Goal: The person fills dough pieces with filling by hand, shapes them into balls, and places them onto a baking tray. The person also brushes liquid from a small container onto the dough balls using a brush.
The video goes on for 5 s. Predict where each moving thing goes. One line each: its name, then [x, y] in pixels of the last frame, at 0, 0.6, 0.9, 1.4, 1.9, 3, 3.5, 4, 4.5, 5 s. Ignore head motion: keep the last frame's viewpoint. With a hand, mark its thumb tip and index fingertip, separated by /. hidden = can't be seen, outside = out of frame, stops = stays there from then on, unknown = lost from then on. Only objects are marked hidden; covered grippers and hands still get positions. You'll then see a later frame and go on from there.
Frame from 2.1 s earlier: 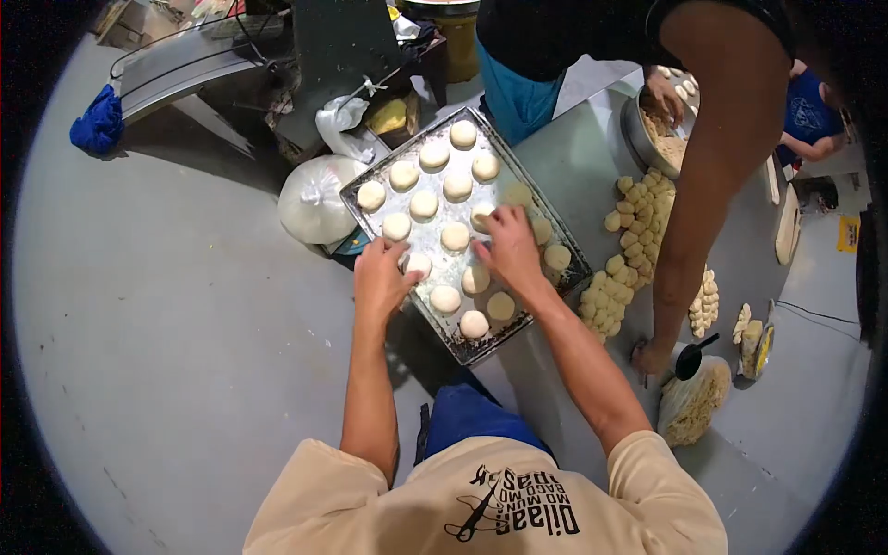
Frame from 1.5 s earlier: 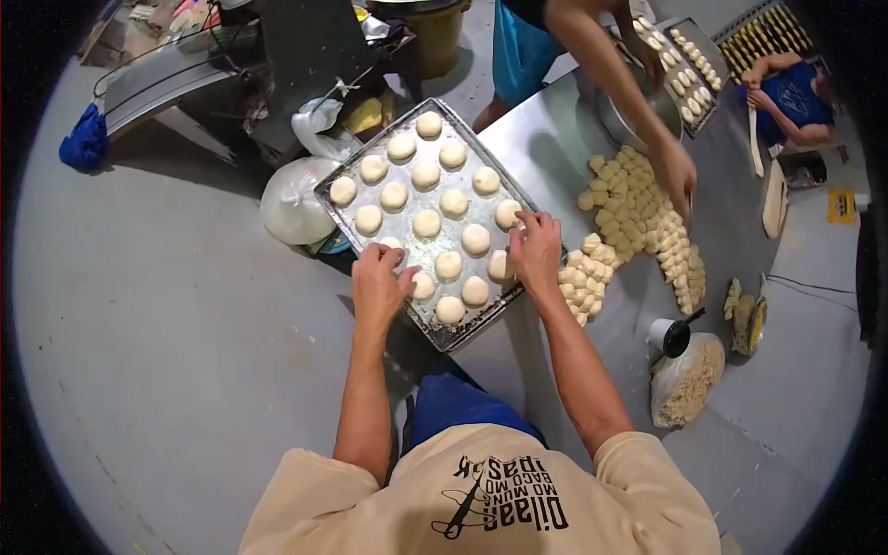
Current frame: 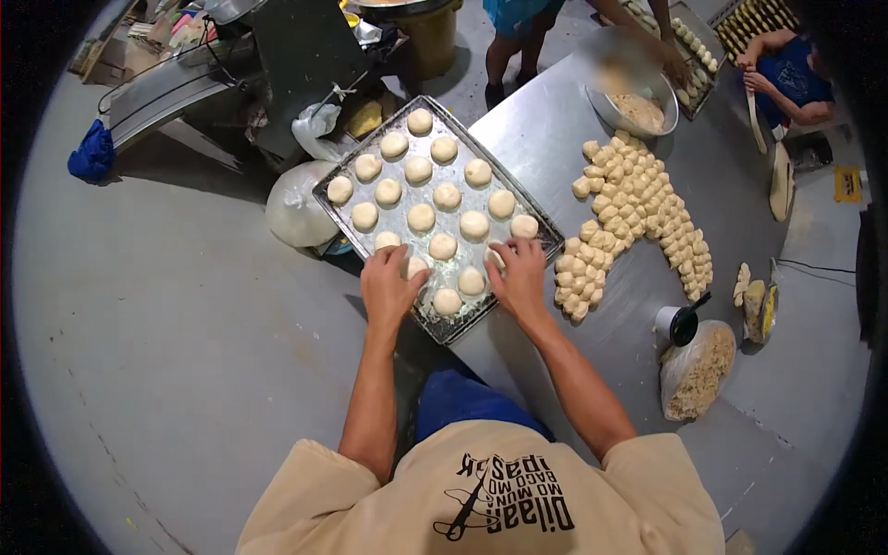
left hand: [415, 267]/[404, 252] [403, 241]/[394, 240] [452, 297]/[436, 291] [456, 317]/[443, 295] [451, 312]/[436, 286] [465, 401]/[440, 394] [547, 387]/[550, 366] [547, 367]/[554, 339] stops
right hand: [490, 265]/[494, 246] [510, 277]/[516, 265] [537, 267]/[540, 252] [505, 272]/[506, 244] [484, 296]/[486, 277] [572, 464]/[567, 461] [606, 368]/[628, 353] [601, 356]/[622, 339] stops

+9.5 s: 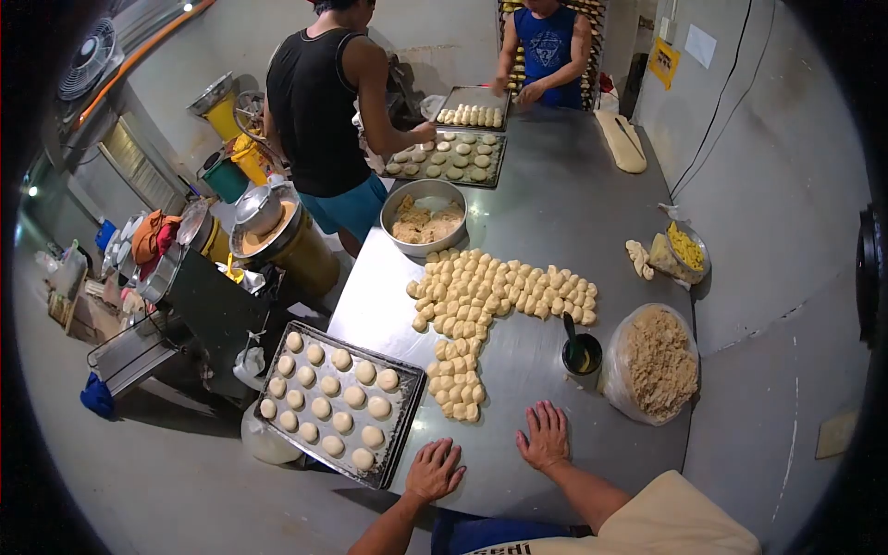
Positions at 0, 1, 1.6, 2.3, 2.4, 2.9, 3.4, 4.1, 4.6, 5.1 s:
metal fork: hidden hidden hidden hidden hidden hidden hidden [407, 344] [409, 380] [379, 365]
right hand: [520, 435]/[531, 410] [520, 434]/[531, 410] [520, 434]/[531, 409] [520, 435]/[531, 410] [520, 435]/[532, 410] [520, 435]/[531, 409] [520, 434]/[531, 409] [523, 432]/[533, 409] [544, 404]/[568, 403] [530, 386]/[557, 391]

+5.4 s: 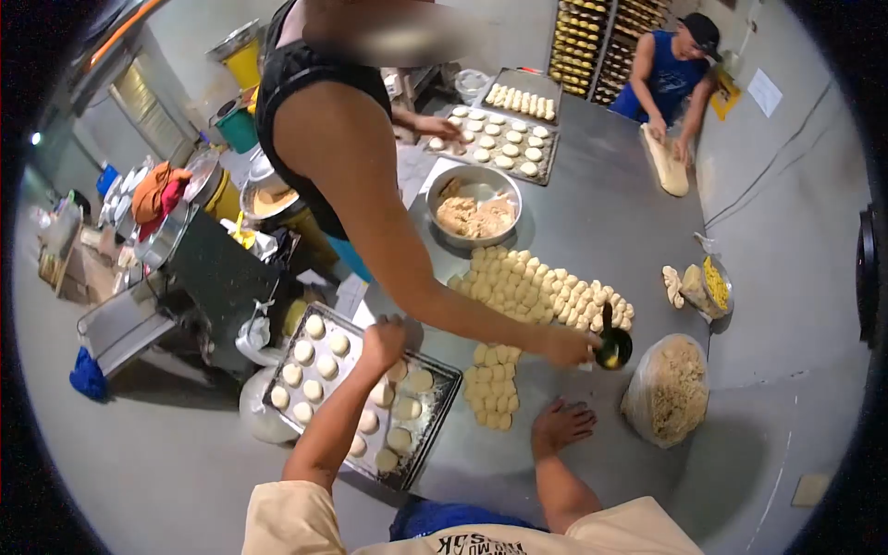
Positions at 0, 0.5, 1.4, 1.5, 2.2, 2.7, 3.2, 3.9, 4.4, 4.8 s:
metal fork: [398, 362] [368, 343] [372, 318] [412, 350] [321, 379] [322, 378] [310, 365] [313, 361] [341, 373] [374, 378]
left hand: [403, 333]/[401, 329] [332, 355]/[330, 352] [376, 334]/[383, 336] [403, 366]/[410, 365] [359, 369]/[363, 365] [353, 365]/[355, 359] [324, 344]/[323, 340] [309, 334]/[308, 332] [332, 357]/[333, 348] [364, 364]/[365, 355]

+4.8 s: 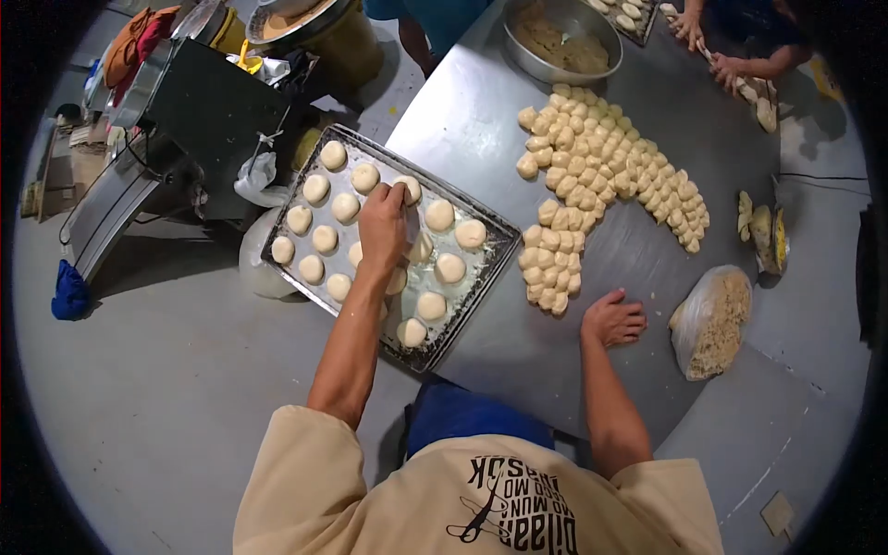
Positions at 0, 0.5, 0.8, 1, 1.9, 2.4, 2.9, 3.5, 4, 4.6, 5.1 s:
metal fork: [412, 222] [446, 257] [473, 271] [463, 292] [399, 269] [360, 239] hidden hidden [295, 267] [376, 277] [399, 317]
left hand: [402, 202]/[405, 189] [442, 235]/[445, 226] [474, 249]/[475, 241] [466, 262]/[466, 254] [386, 237]/[385, 231] [343, 214]/[344, 210] [307, 193]/[311, 191] [291, 228]/[292, 222] [278, 251]/[277, 248] [355, 263]/[358, 261] [390, 291]/[388, 287]

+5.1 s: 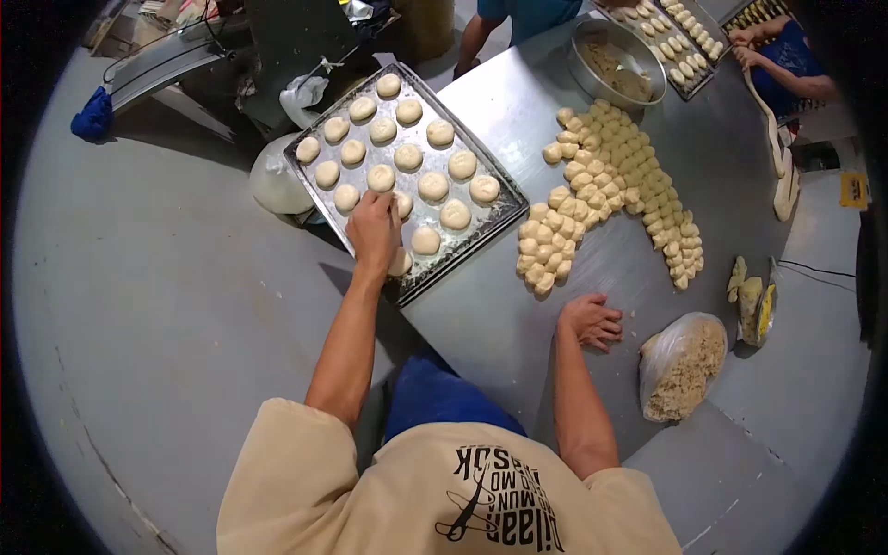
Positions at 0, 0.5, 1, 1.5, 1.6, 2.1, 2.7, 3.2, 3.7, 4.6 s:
metal fork: [397, 229] [432, 267] [401, 275] [363, 242] [348, 230] [325, 195] [404, 152] [545, 146] [632, 185] [632, 185]
small cup of egg wash: hidden hidden hidden [637, 253] [637, 253] [637, 253] [637, 253] [659, 268] [643, 303] [628, 266]
green-handled pastry brush: hidden hidden hidden hidden hidden [636, 260] [636, 260] [658, 278] [654, 325] [565, 243]
left hand: [398, 201]/[398, 197] [429, 247]/[430, 242] [396, 262]/[396, 257] [357, 217]/[358, 212] [344, 196]/[346, 192] [319, 167]/[320, 165] [410, 191]/[405, 191] [536, 165]/[518, 180] [625, 305]/[618, 282] [529, 203]/[525, 203]
right hand: [604, 298]/[621, 318] [606, 296]/[621, 315] [606, 299]/[621, 318] [606, 297]/[619, 317] [608, 296]/[620, 317] [612, 295]/[618, 318] [606, 294]/[633, 316] [618, 262]/[676, 272] [595, 298]/[660, 290] [586, 261]/[658, 243]

